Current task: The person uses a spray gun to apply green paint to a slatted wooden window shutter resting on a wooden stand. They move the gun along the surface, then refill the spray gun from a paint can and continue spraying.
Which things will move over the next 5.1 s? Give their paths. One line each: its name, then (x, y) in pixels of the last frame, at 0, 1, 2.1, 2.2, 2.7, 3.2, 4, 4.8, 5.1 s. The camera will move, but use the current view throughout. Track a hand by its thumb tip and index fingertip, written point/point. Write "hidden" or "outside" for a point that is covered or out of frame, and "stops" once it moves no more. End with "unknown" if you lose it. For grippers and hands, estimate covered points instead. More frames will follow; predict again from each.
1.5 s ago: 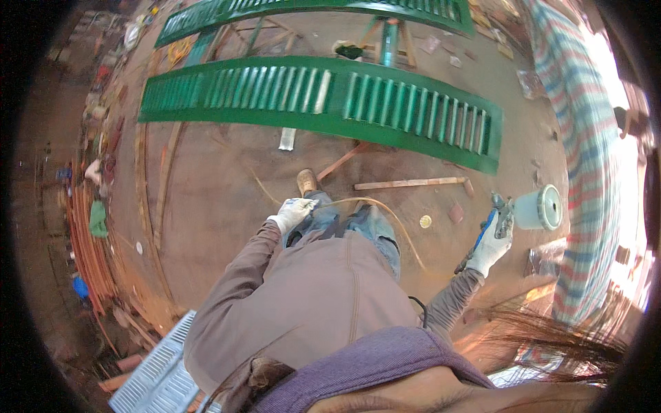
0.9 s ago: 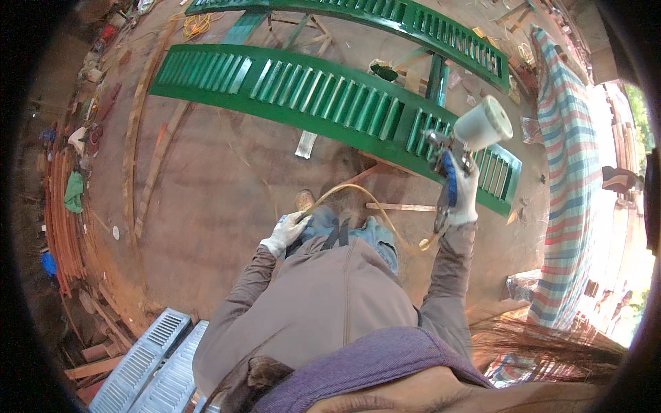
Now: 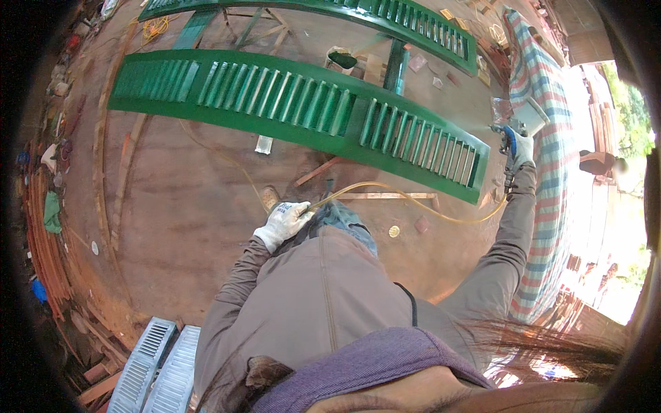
spray gun with white paint cup: (516, 126) (398, 43) (335, 5) outside (310, 3) (328, 16) (141, 15) (197, 22) (143, 50)
yellow air hose: (367, 184) (294, 166) (231, 169) (217, 159) (221, 148) (192, 158) (121, 132) (136, 149) (128, 149)
left hand: (312, 215)/(309, 211) (258, 220)/(256, 214) (210, 224)/(213, 218) (204, 225)/(206, 220) (208, 210)/(209, 204) (180, 194)/(181, 191) (126, 193)/(130, 191) (131, 186)/(136, 183) (131, 188)/(136, 183)
right hand: (505, 125)/(506, 127) (388, 47)/(389, 48) (328, 9)/(331, 5) outside (298, 13)/(304, 13) (315, 29)/(320, 28) (133, 25)/(142, 20) (188, 34)/(200, 31) (136, 73)/(149, 62)

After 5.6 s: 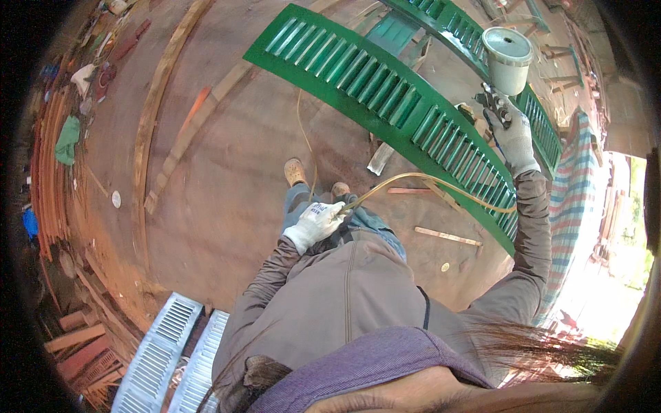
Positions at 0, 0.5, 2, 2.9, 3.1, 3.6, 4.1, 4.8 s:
spray gun with white paint cup: (502, 91) (477, 108) (436, 80) (436, 49) (417, 60) (419, 30) (383, 45) (347, 24)
yellow air hose: (398, 177) (400, 197) (353, 173) (319, 159) (314, 162) (309, 140) (317, 137) (272, 126)
left hand: (342, 217)/(342, 211) (347, 235)/(346, 229) (310, 215)/(314, 204) (283, 205)/(287, 194) (276, 205)/(281, 195) (274, 193)/(278, 184) (280, 172)/(285, 165) (240, 160)/(250, 152)
right hand: (487, 111)/(493, 99) (472, 132)/(468, 117) (427, 110)/(430, 89) (413, 70)/(423, 56) (402, 85)/(412, 69) (396, 58)/(405, 43) (379, 74)/(384, 58) (336, 53)/(342, 37)

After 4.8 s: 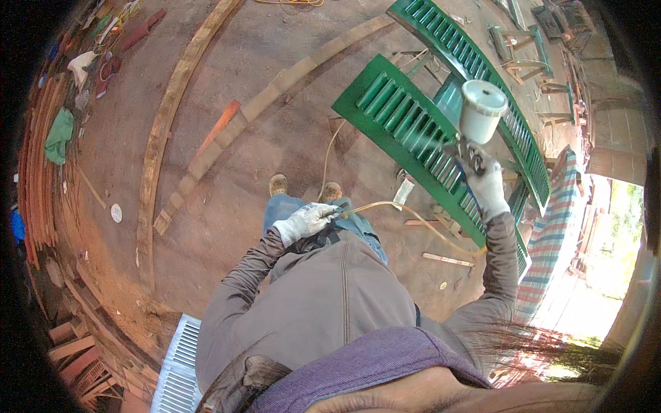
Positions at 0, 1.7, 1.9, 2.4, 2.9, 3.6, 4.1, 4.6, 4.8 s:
spray gun with white paint cup: (473, 138) (456, 98) (431, 109) (434, 93) (471, 263) (518, 242) (529, 212) stops
yellow air hose: (384, 202) (368, 173) (362, 181) (360, 168) (393, 231) (458, 268) (466, 270) (473, 272) (479, 269)
left hand: (331, 219)/(337, 210) (313, 202)/(318, 197) (313, 200)/(320, 193) (305, 197)/(311, 193) (336, 225)/(340, 217) (409, 266)/(412, 258) (415, 289)/(417, 281) (435, 296)/(431, 291) (444, 295)/(441, 290)
right hand: (461, 163)/(464, 146) (442, 120)/(450, 104) (421, 136)/(422, 117) (421, 119)/(427, 105) (451, 276)/(462, 260) (508, 259)/(512, 243) (518, 223)/(523, 212) stops

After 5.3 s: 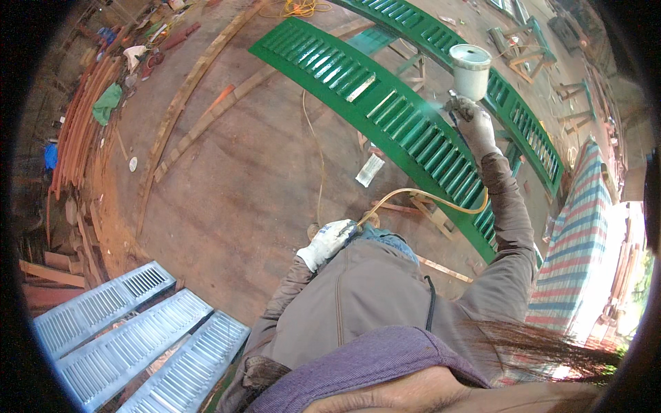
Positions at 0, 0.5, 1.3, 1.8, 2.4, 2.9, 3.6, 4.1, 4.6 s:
spray gun with white paint cup: (467, 97) (456, 129) (474, 131) (480, 160) (503, 167) (526, 164) (531, 176) (531, 199) (524, 229)
yellow air hose: (401, 190) (402, 212) (407, 218) (407, 232) (419, 230) (436, 221) (456, 227) (448, 263) (449, 292)
left hand: (351, 233)/(353, 227) (352, 239)/(352, 236) (353, 243)/(355, 241) (355, 244)/(356, 240) (364, 246)/(364, 241) (378, 247)/(378, 243) (405, 252)/(405, 244) (402, 293)/(402, 298) (405, 312)/(407, 316)
right hand: (453, 113)/(453, 103) (449, 144)/(447, 139) (464, 150)/(466, 140) (472, 179)/(471, 168) (493, 183)/(501, 173) (511, 178)/(517, 169) (518, 191)/(525, 177) (518, 212)/(522, 201) (514, 244)/(516, 231)

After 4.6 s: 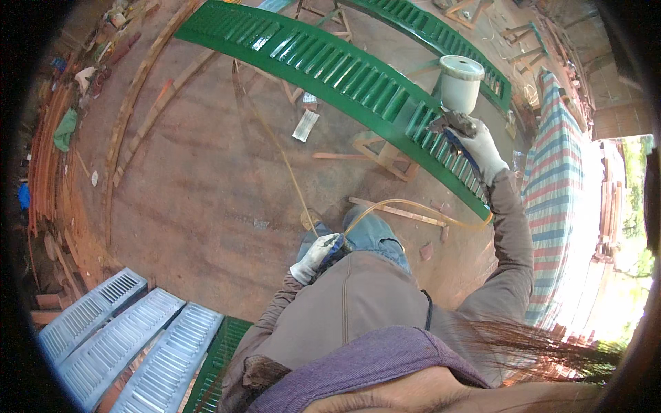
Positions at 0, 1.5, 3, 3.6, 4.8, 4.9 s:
spray gun with white paint cup: (455, 112) (488, 123) (521, 140) (522, 152) (523, 177) (528, 170)
yellow air hose: (384, 202) (418, 198) (449, 205) (448, 210) (453, 224) (453, 219)
left hand: (341, 240)/(347, 246) (370, 231)/(372, 237) (405, 237)/(396, 242) (400, 236)/(395, 242) (409, 236)/(402, 237) (409, 235)/(403, 235)
right hand: (447, 129)/(448, 119) (479, 142)/(483, 130) (507, 154)/(514, 151) (509, 165)/(514, 157) (513, 191)/(518, 182) (515, 183)/(521, 175)

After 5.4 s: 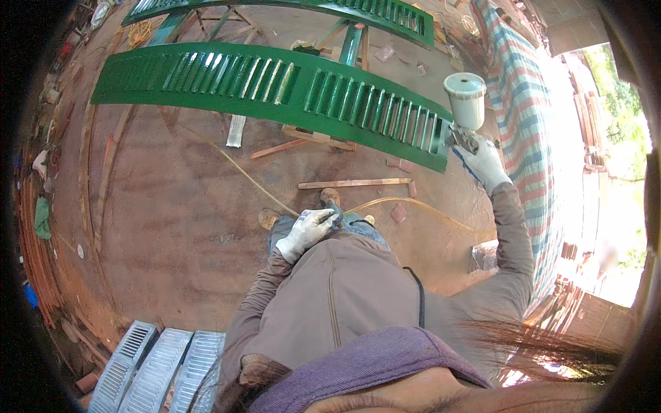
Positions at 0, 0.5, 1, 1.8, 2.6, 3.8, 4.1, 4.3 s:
spray gun with white paint cup: (467, 127) (471, 137) (486, 122) (495, 139) (511, 149) (499, 211) (489, 226) (472, 239)
yellow air hose: (384, 199) (382, 205) (396, 194) (404, 199) (412, 183) (395, 221) (373, 215) (360, 219)
left hand: (335, 217)/(333, 216) (336, 221)/(334, 218) (341, 216)/(339, 212) (348, 216)/(347, 211) (351, 208)/(347, 209) (341, 220)/(336, 221) (321, 220)/(318, 227) (306, 227)/(305, 235)
right hand: (456, 146)/(461, 136) (461, 155)/(467, 149) (472, 138)/(481, 133) (484, 154)/(488, 142) (495, 153)/(499, 147) (483, 214)/(486, 205) (474, 223)/(478, 217) (455, 236)/(461, 229)

